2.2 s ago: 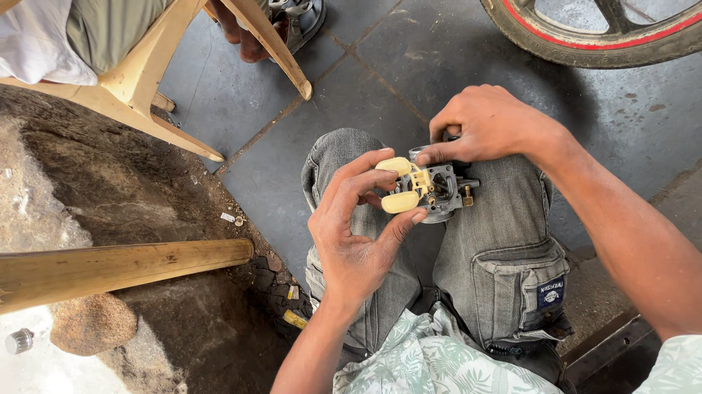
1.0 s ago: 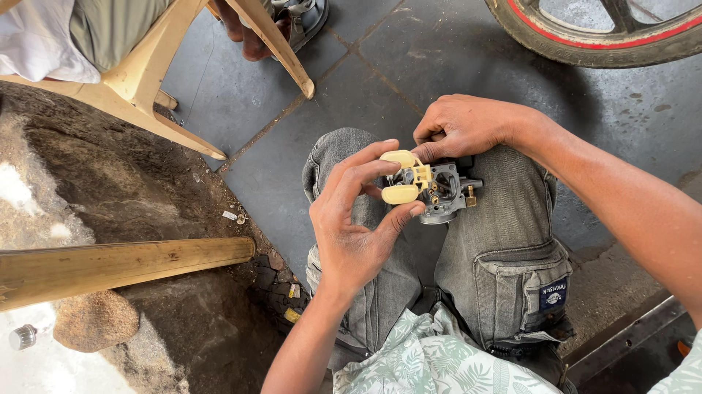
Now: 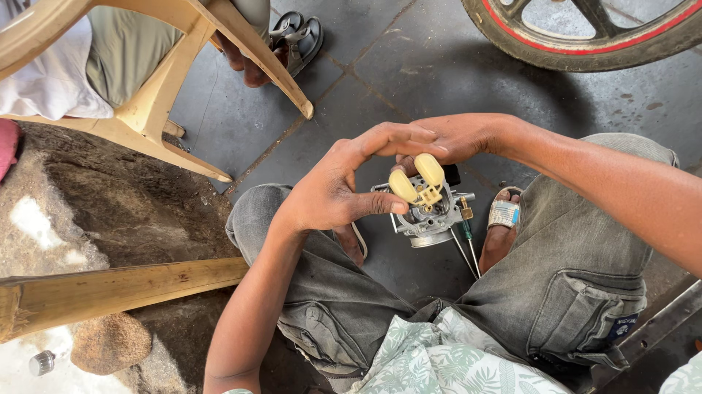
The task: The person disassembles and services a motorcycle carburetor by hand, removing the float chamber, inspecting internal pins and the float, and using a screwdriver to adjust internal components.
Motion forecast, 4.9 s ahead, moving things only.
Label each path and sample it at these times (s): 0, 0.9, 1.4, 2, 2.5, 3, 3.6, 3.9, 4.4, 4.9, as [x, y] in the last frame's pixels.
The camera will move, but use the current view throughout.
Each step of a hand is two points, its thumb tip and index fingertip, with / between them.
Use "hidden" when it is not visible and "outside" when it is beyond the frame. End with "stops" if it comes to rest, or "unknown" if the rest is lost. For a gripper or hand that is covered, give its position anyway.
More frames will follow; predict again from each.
yellow plastic twin float: [418, 183] [426, 206] [426, 210] [425, 209] [425, 209] [424, 211] [425, 216] [430, 207] [434, 201] [434, 199]
left hand: [411, 215]/[426, 142] [410, 245]/[452, 178] [410, 252]/[454, 186] [409, 249]/[452, 191] [409, 246]/[449, 191] [406, 247]/[446, 195] [405, 240]/[444, 193] [406, 242]/[431, 155] [415, 223]/[407, 123] [414, 234]/[399, 119]
right hand: [399, 169]/[405, 173] [412, 180]/[410, 181] [417, 173]/[418, 170] [415, 176]/[410, 178] [414, 177]/[410, 180] [407, 178]/[408, 184] [412, 181]/[417, 184] [408, 173]/[418, 171] [401, 170]/[424, 185] [398, 168]/[425, 178]

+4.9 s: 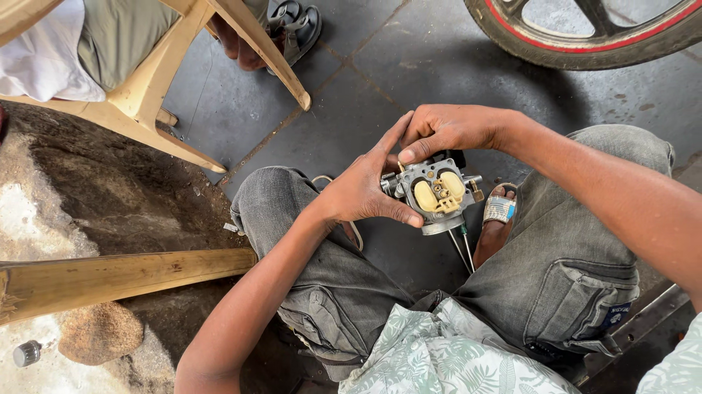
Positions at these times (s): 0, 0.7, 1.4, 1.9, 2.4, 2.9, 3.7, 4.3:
grey metal carburetor body: [435, 193] [434, 164] [446, 128] [423, 109] stops
yellow plastic twin float: [439, 193] [435, 158] [447, 120] [429, 107] stops
left hand: [419, 224]/[407, 114] [421, 195]/[402, 99] [441, 166]/[443, 80] [428, 152]/[413, 58] [432, 144]/[408, 49] stops
right hand: [406, 161]/[430, 173] [395, 99]/[423, 126] [420, 27]/[436, 57] [465, 94]/[466, 74] [460, 116]/[457, 94] [459, 105]/[457, 95] [467, 111]/[458, 107] [457, 102]/[456, 101]

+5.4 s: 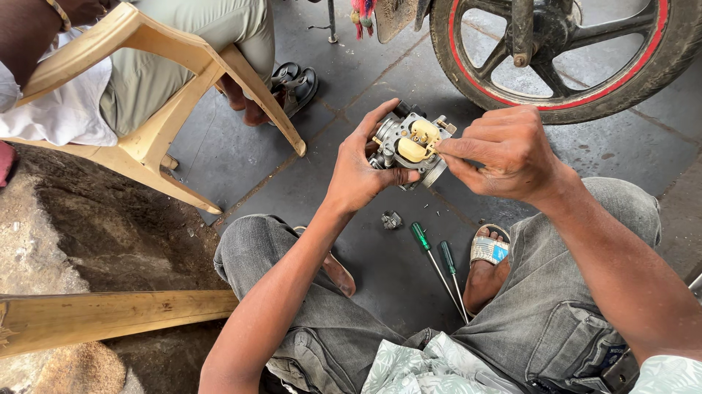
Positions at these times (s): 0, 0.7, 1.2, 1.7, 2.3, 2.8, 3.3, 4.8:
grey metal carburetor body: [415, 146] [413, 146] [412, 144] [399, 135] [414, 141] [425, 139] [421, 124] [394, 117]
yellow plastic twin float: [419, 142] [416, 143] [413, 141] [394, 123] [411, 133] [418, 121] [414, 106] [391, 118]
thin metal float hinge pin: hidden hidden hidden [470, 116] [465, 110] [460, 105] [463, 89] hidden
left hand: [422, 181]/[398, 100] [420, 183]/[398, 101] [416, 183]/[396, 96] [402, 158]/[383, 99] [415, 176]/[401, 97] [422, 155]/[402, 98] [407, 138]/[399, 111] [355, 115]/[393, 99]
right hand: [444, 152]/[443, 149] [451, 130]/[448, 122] [461, 147]/[460, 141] [466, 123]/[449, 105] [467, 73]/[459, 78] [458, 77]/[447, 85] [464, 72]/[452, 77] [436, 89]/[438, 80]

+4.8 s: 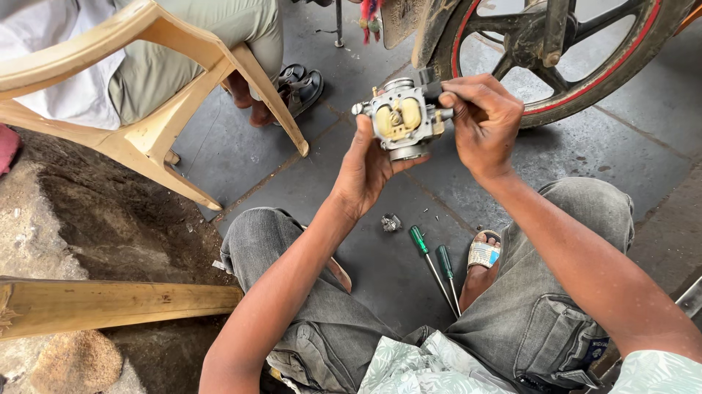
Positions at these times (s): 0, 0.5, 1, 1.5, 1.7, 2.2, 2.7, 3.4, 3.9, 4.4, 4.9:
thin metal float hinge pin: hidden hidden hidden [410, 135] [422, 131] [408, 137] [408, 138] [413, 139] [417, 140] stops
left hand: [363, 114]/[400, 102] [380, 127]/[387, 100] [388, 128]/[376, 101] [391, 131]/[378, 105] [391, 131]/[376, 104] [391, 129]/[379, 104] [394, 130]/[378, 101] [396, 133]/[376, 97] [399, 135]/[374, 95] [405, 146]/[369, 89] [406, 144]/[373, 89]
right hand: [442, 93]/[444, 85] [441, 94]/[443, 87] [441, 113]/[447, 112] [420, 135]/[424, 131] [429, 128]/[435, 126] [416, 137]/[421, 132] [415, 140]/[425, 132] [428, 141]/[420, 136] [420, 138]/[427, 131] [420, 136]/[433, 130] [424, 139]/[430, 137]

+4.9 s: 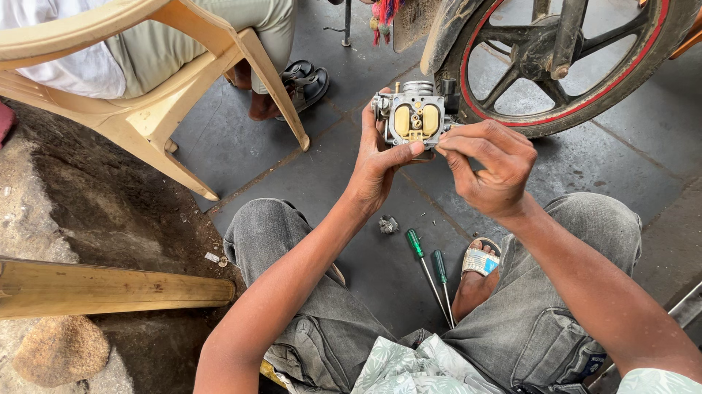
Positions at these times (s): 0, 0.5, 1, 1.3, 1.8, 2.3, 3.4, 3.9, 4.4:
grey metal carburetor body: [416, 119] [418, 120] [418, 121] [418, 122] [421, 123] [431, 132] [441, 164] [437, 163] [444, 145]
yellow plastic twin float: [416, 123] [420, 124] [420, 126] [420, 127] [422, 127] [432, 137] [447, 168] [444, 162] [451, 152]
left hand: [419, 146]/[387, 89] [419, 155]/[386, 87] [423, 153]/[387, 87] [422, 155]/[386, 87] [422, 156]/[389, 89] [429, 168]/[406, 96] [420, 194]/[435, 128] [421, 182]/[432, 125] [422, 168]/[425, 107]
right hand: [438, 143]/[445, 142] [441, 147]/[449, 144] [442, 151]/[445, 154] [439, 151]/[448, 152] [442, 154]/[450, 147] [448, 176]/[460, 132] [435, 198]/[430, 168] [433, 187]/[428, 160] [478, 128]/[470, 77]

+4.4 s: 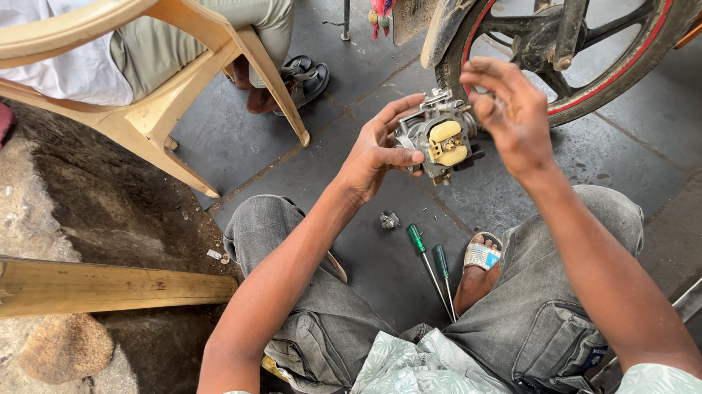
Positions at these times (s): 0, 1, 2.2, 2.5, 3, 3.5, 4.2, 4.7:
grey metal carburetor body: [441, 137] [428, 128] [430, 129] [429, 130] [431, 130] [436, 130] stops
yellow plastic twin float: [448, 143] [432, 143] [435, 143] [434, 144] [438, 144] [444, 146] [449, 155] [450, 157]
left hand: [419, 161]/[421, 98] [401, 166]/[412, 93] [400, 171]/[412, 93] [401, 170]/[412, 94] [406, 171]/[412, 93] [417, 173]/[419, 92] [422, 179]/[426, 93] [422, 182]/[426, 95]
right hand: [474, 118]/[466, 66] [457, 145]/[439, 86] [465, 132]/[445, 79] [462, 133]/[445, 79] [466, 124]/[445, 77] [471, 115]/[446, 78] [479, 122]/[445, 88] [475, 125]/[444, 94]

